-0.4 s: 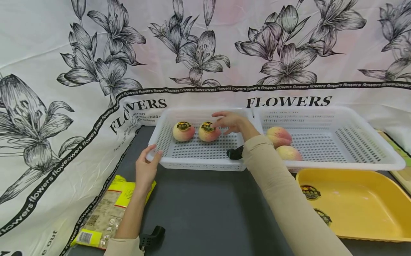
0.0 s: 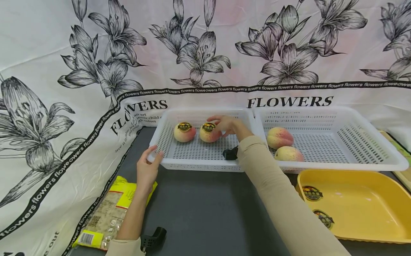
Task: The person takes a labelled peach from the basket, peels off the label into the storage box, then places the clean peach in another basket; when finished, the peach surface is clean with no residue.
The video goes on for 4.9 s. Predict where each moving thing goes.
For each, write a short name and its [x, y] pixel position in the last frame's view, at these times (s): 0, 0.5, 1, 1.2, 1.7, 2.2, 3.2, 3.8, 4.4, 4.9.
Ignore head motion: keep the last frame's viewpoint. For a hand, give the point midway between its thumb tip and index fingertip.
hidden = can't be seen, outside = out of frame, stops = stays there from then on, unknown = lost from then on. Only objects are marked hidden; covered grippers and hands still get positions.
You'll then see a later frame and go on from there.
yellow-pink peach: [211, 132] [210, 133] [211, 129] [211, 124] [215, 113] [226, 145] [240, 216] stops
black and gold sticker label: [209, 127] [208, 127] [209, 123] [209, 118] [217, 107] [231, 139] [243, 211] stops
left hand: [163, 148] [163, 149] [163, 149] [163, 148] [163, 149] [164, 149] [163, 148] [166, 145] [240, 209] [242, 213]
right hand: [212, 128] [210, 131] [211, 126] [211, 121] [216, 110] [227, 142] [239, 211] [239, 212] [240, 211] [256, 194]

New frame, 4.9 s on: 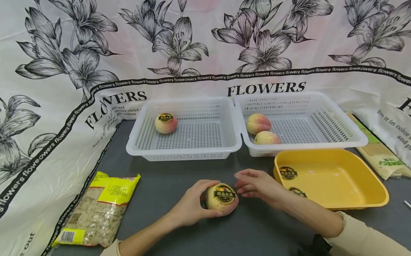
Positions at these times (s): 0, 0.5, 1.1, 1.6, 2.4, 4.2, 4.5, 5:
black and gold sticker label: [224, 194] [224, 195] [224, 195] [225, 194] [289, 165] [308, 170] stops
right hand: [236, 178] [237, 192] [235, 194] [236, 192] [299, 164] [313, 166] [297, 158] [254, 176]

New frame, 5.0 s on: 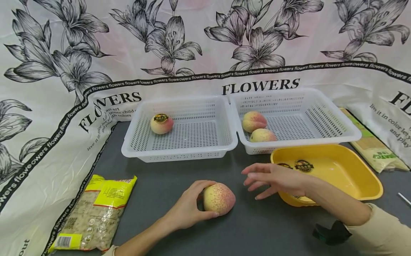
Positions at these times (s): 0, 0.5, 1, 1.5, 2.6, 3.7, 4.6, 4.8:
yellow-pink peach: [219, 199] [217, 199] [217, 200] [218, 200] [224, 191] [284, 115] [280, 124] [280, 124]
left hand: [220, 198] [219, 198] [211, 187] [136, 132] [135, 141] stops
right hand: [249, 173] [224, 188] [219, 192] [219, 192] [228, 182] [286, 109] [280, 119] [281, 117]

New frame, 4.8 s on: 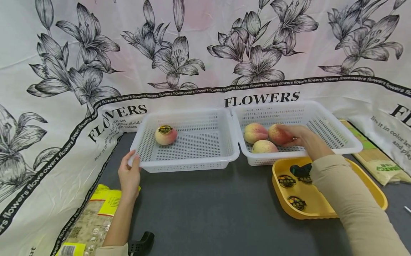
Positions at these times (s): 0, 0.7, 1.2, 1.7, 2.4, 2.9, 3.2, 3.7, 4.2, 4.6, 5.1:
right hand: [282, 128] [297, 125] [298, 107] [242, 83] [190, 107] [182, 115] [179, 118] [175, 126] [169, 133] [167, 134] [165, 135]

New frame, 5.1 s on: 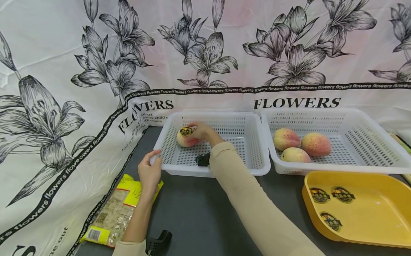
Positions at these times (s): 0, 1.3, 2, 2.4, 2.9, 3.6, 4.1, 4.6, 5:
yellow-pink peach: [188, 137] [215, 113] [244, 172] [257, 217] [260, 228] stops
black and gold sticker label: [186, 131] [219, 107] [253, 165] [266, 210] [267, 223] [269, 223] [266, 221] [267, 224] [268, 225]
left hand: [163, 153] [163, 154] [164, 154] [164, 154] [158, 149] [260, 212] [266, 224] [266, 227] [267, 228]
right hand: [190, 133] [220, 109] [249, 166] [261, 207] [264, 220] [265, 219] [274, 211] [282, 219] [280, 224]

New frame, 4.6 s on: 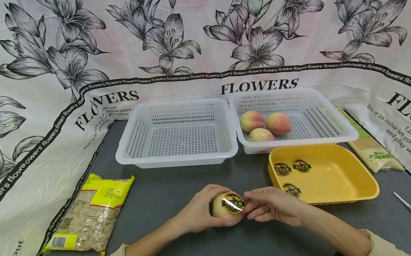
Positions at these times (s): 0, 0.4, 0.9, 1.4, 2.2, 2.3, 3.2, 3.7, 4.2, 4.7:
black and gold sticker label: [233, 203] [234, 204] [235, 202] [269, 168] [311, 183] stops
right hand: [247, 197] [245, 201] [246, 197] [280, 170] [319, 180] [318, 182] [315, 186] [310, 170] [252, 186] [229, 198]

